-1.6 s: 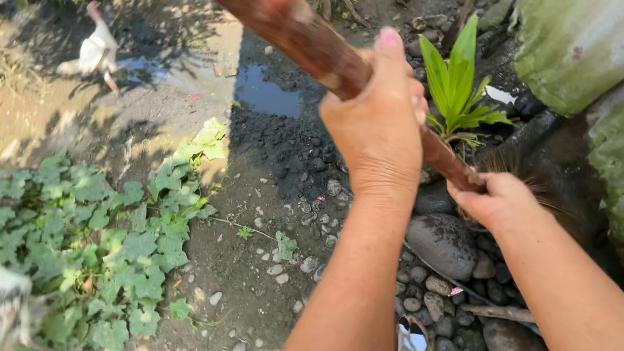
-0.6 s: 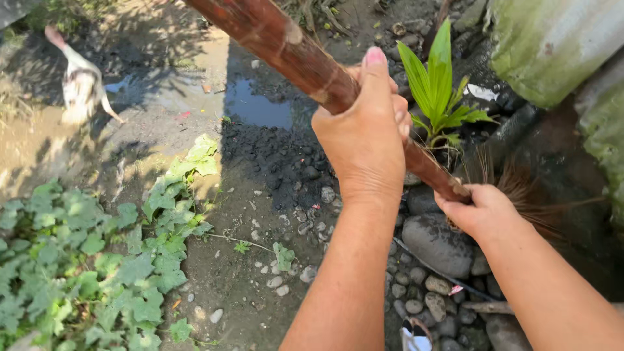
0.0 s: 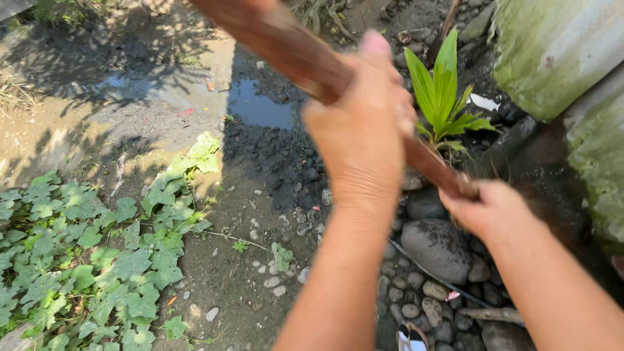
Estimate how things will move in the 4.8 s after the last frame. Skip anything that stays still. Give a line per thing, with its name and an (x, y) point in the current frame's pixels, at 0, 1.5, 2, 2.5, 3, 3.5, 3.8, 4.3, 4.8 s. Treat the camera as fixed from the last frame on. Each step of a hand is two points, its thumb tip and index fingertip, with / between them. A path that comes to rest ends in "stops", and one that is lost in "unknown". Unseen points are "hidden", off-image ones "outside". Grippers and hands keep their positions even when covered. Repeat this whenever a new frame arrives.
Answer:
stick broom with wooden handle: (437, 172) (448, 180) (438, 183) (410, 201) (397, 192) (377, 182) (356, 141) (368, 165) (386, 188)
left hand: (382, 1)/(388, 47) (403, 37)/(410, 71) (376, 13)/(377, 55) (321, 76)/(327, 103) (308, 75)/(317, 97) (274, 81)/(285, 102) (212, 48)/(235, 72) (231, 58)/(250, 87) (294, 42)/(302, 79)
right hand: (463, 179)/(454, 170) (468, 190)/(459, 182) (468, 201)/(463, 195) (451, 212)/(444, 205) (440, 202)/(435, 196) (430, 194)/(424, 189) (420, 151)/(414, 144) (431, 175)/(426, 168) (429, 198)/(423, 190)

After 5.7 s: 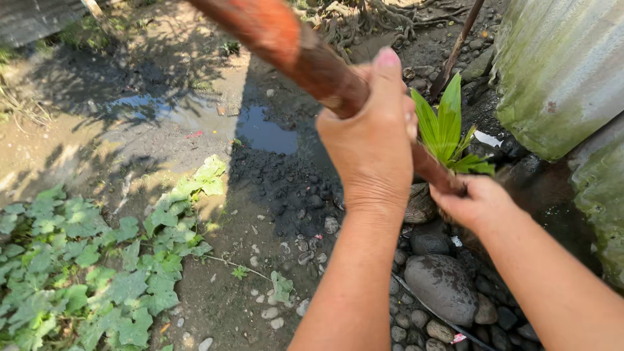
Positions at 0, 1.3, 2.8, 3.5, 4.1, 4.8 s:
stick broom with wooden handle: (435, 173) (210, 106) (203, 88) (108, 30) outside outside
left hand: (382, 46)/(389, 76) (119, 44)/(136, 59) (151, 47)/(159, 58) outside outside outside
right hand: (450, 179)/(441, 172) (261, 114)/(253, 114) (236, 103)/(232, 103) (135, 52)/(130, 50) (239, 26)/(235, 28) outside

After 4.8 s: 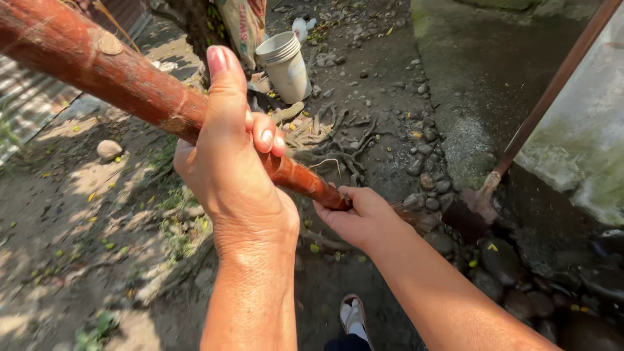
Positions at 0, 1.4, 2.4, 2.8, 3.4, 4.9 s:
stick broom with wooden handle: (310, 183) outside outside outside outside outside
left hand: (214, 53)/(233, 103) outside outside outside outside outside
right hand: (341, 187)/(331, 186) outside outside outside outside outside

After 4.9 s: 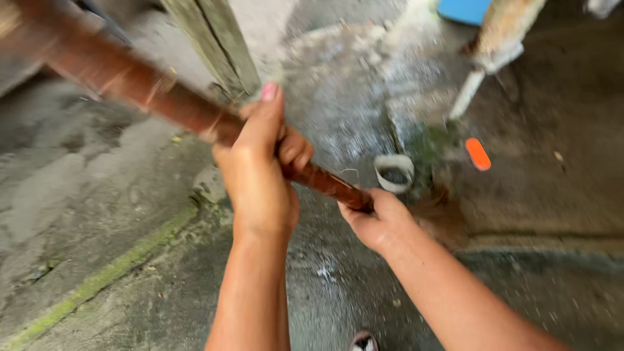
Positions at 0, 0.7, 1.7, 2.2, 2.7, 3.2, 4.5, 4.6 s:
stick broom with wooden handle: (327, 183) outside outside outside outside outside outside outside
right hand: (362, 188)/(355, 188) (509, 59)/(498, 63) outside outside outside outside outside outside

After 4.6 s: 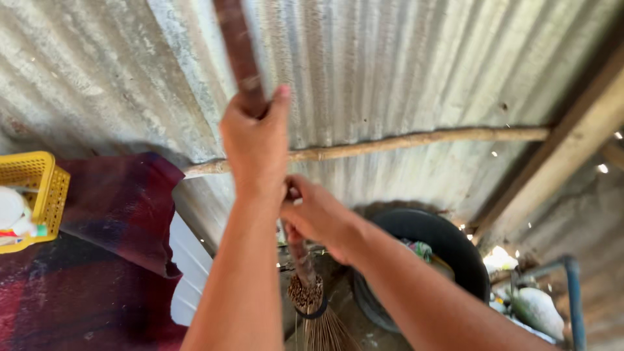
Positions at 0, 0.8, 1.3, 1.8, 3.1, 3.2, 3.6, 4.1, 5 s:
stick broom with wooden handle: (276, 166) (340, 85) (352, 50) (329, 39) (349, 310) stops
left hand: (282, 90)/(273, 106) (323, 81)/(308, 70) (327, 55)/(314, 48) (298, 50)/(286, 41) (442, 183)/(435, 154) (475, 219)/(466, 191) outside/(557, 336) outside outside
right hand: (275, 206)/(275, 202) (301, 122)/(301, 118) (309, 85)/(307, 87) (289, 100)/(298, 79) (430, 224)/(476, 219) (458, 267)/(499, 267) outside outside outside

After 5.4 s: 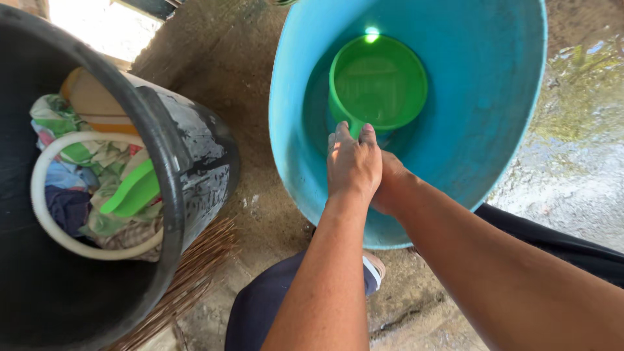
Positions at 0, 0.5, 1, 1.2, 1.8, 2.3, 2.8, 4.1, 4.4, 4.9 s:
green plastic water dipper: (376, 86) (383, 84) (347, 103) (352, 96) hidden hidden hidden hidden hidden hidden
left hand: (367, 126)/(347, 125) (378, 107)/(366, 104) (355, 119)/(342, 120) (351, 120)/(331, 119) (513, 130)/(457, 94) unknown
right hand: (352, 185)/(350, 176) (401, 166)/(385, 153) (354, 138)/(354, 147) (368, 137)/(367, 136) (611, 300)/(571, 257) outside unknown

